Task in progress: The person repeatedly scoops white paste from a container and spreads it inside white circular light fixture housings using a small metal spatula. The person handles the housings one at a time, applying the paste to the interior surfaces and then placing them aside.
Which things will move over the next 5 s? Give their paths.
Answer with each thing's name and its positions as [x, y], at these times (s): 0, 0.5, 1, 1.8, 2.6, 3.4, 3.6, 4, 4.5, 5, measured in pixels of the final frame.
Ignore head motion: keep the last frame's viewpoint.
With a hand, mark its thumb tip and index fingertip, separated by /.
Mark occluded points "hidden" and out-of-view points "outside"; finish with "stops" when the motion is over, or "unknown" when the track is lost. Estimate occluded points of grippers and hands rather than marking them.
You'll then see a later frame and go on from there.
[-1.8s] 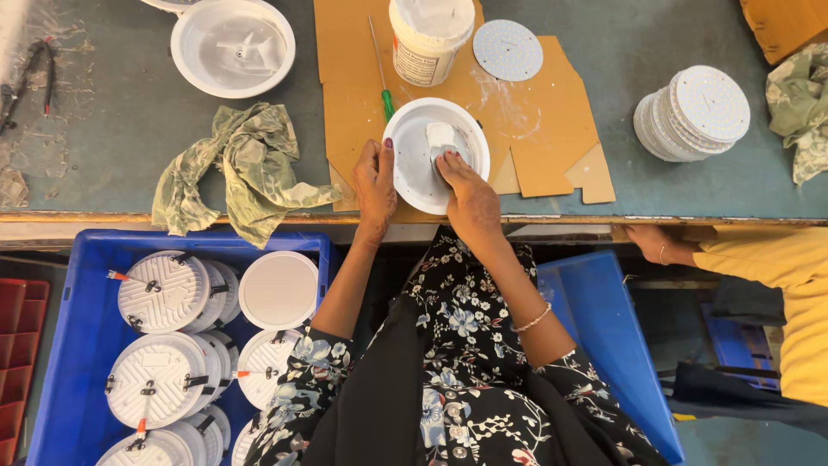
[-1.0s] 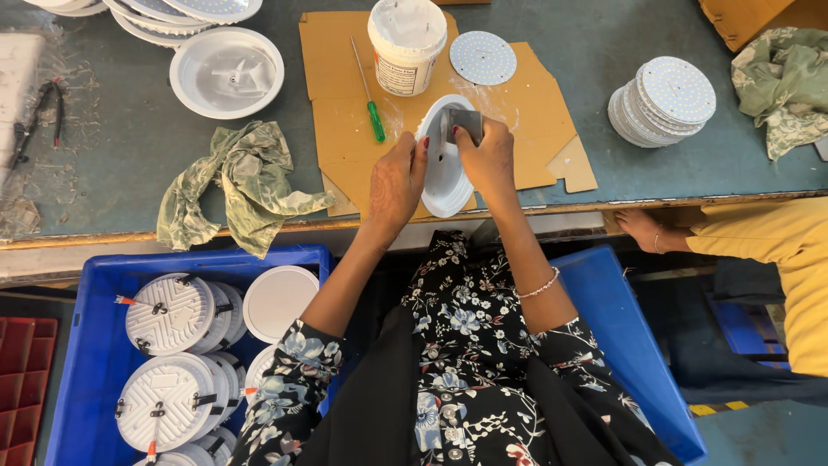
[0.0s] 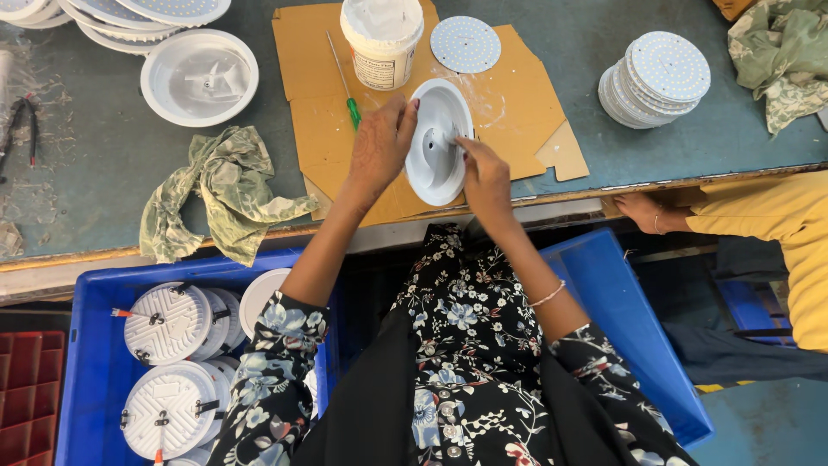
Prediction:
small metal spatula: [457, 140] [445, 179] [447, 190] [465, 139] [435, 161] [446, 193] [466, 163] [444, 185] [437, 161] [446, 136]
left hand: [417, 103]/[404, 120] [425, 125]/[416, 142] [414, 126]/[405, 146] [422, 139]/[411, 156] [414, 135]/[403, 154] [405, 110]/[394, 132] [407, 110]/[395, 132] [414, 120]/[403, 137] [405, 122]/[396, 143] [406, 120]/[396, 142]
right hand: [470, 159]/[458, 139] [446, 184]/[441, 165] [459, 196]/[446, 179] [462, 146]/[466, 148] [437, 160]/[431, 144] [466, 200]/[435, 185] [480, 175]/[459, 158] [445, 195]/[439, 166] [448, 171]/[432, 151] [462, 144]/[450, 124]

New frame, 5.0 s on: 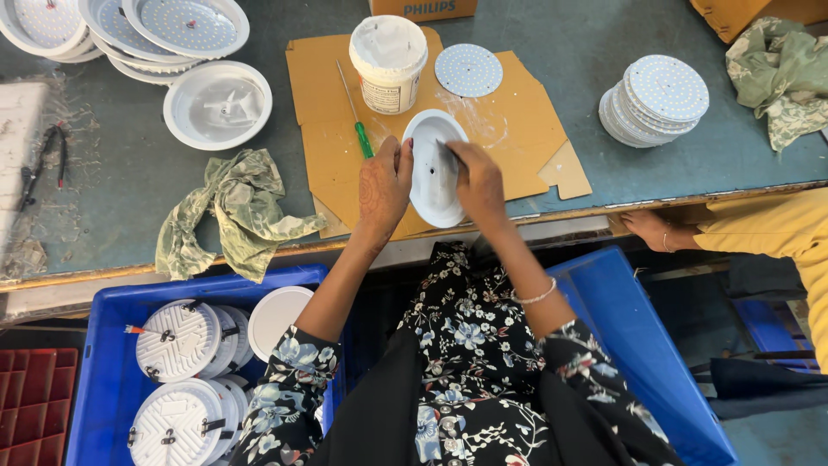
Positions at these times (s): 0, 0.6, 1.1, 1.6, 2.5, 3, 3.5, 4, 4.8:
white round light housing: [436, 168] [436, 172] [442, 175] [485, 166] [491, 152] stops
small metal spatula: [448, 157] [458, 155] [471, 160] [497, 188] [547, 159] [538, 162] [411, 6] [367, 37] [368, 14]
round LED board: [468, 70] [468, 70] [468, 70] [468, 70] [484, 62] [539, 11] [368, 163] stops
left hand: [409, 143]/[399, 163] [408, 151]/[400, 172] [414, 153]/[408, 175] [453, 126]/[442, 147] [525, 76]/[482, 22] outside [313, 157]/[377, 124] [305, 162]/[365, 131] [307, 161]/[365, 133]
right hand: [463, 164]/[451, 146] [465, 164]/[456, 146] [463, 164]/[462, 161] [504, 193]/[491, 175] [545, 161]/[542, 151] [535, 163]/[533, 152] [417, 17]/outside [376, 48]/[361, 22] [363, 32]/[373, 3]

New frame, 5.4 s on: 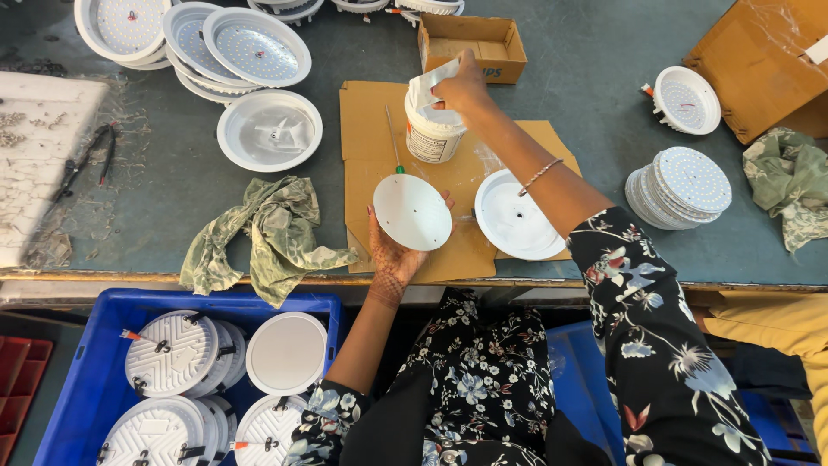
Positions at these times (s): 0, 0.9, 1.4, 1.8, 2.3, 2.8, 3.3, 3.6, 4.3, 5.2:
small metal spatula: [436, 83] [420, 235] [470, 222] [492, 257] [512, 238] [497, 289] [515, 267] [498, 269] [491, 242] [491, 271]
round LED board: [411, 211] [419, 217] [452, 246] [462, 252] [486, 261] [481, 251] [477, 251] [482, 247] [476, 240] [485, 249]
left hand: [363, 204]/[415, 182] [375, 213]/[426, 193] [418, 223]/[449, 219] [431, 231]/[461, 232] [482, 257]/[479, 219] [454, 229]/[482, 229] [439, 227]/[478, 223] [458, 238]/[479, 220] [444, 229]/[474, 214] [454, 230]/[486, 225]
right hand: [432, 88]/[446, 59] [439, 259]/[416, 227] [475, 234]/[467, 214] [488, 261]/[480, 243] [500, 241]/[510, 236] [493, 278]/[487, 259] [513, 271]/[505, 252] [497, 272]/[497, 257] [500, 251]/[493, 231] [493, 273]/[489, 250]

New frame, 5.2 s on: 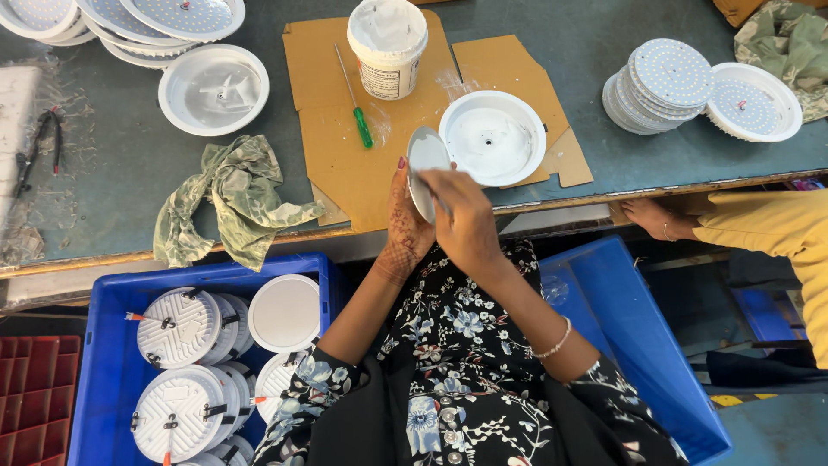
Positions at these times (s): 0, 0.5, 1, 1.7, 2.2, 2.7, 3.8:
white round light housing: [492, 138] [492, 138] [492, 138] [497, 136] outside hidden hidden
small metal spatula: [433, 194] [443, 203] [598, 185] [629, 135] [643, 132] [624, 139] [605, 143]
round LED board: [428, 173] [415, 164] [506, 113] [502, 138] outside hidden hidden
white round light housing: [213, 89] [213, 89] [213, 89] [213, 89] [213, 89] [213, 89] [403, 95]
left hand: [398, 160]/[435, 152] [365, 148]/[424, 129] [515, 139]/[504, 92] [469, 124]/[455, 126] outside [543, 57]/[548, 55] [363, 140]/[344, 116]
right hand: [436, 197]/[427, 172] [463, 220]/[445, 188] [592, 187]/[592, 164] [628, 138]/[629, 125] [642, 134]/[641, 123] [622, 143]/[626, 133] [602, 150]/[605, 140]

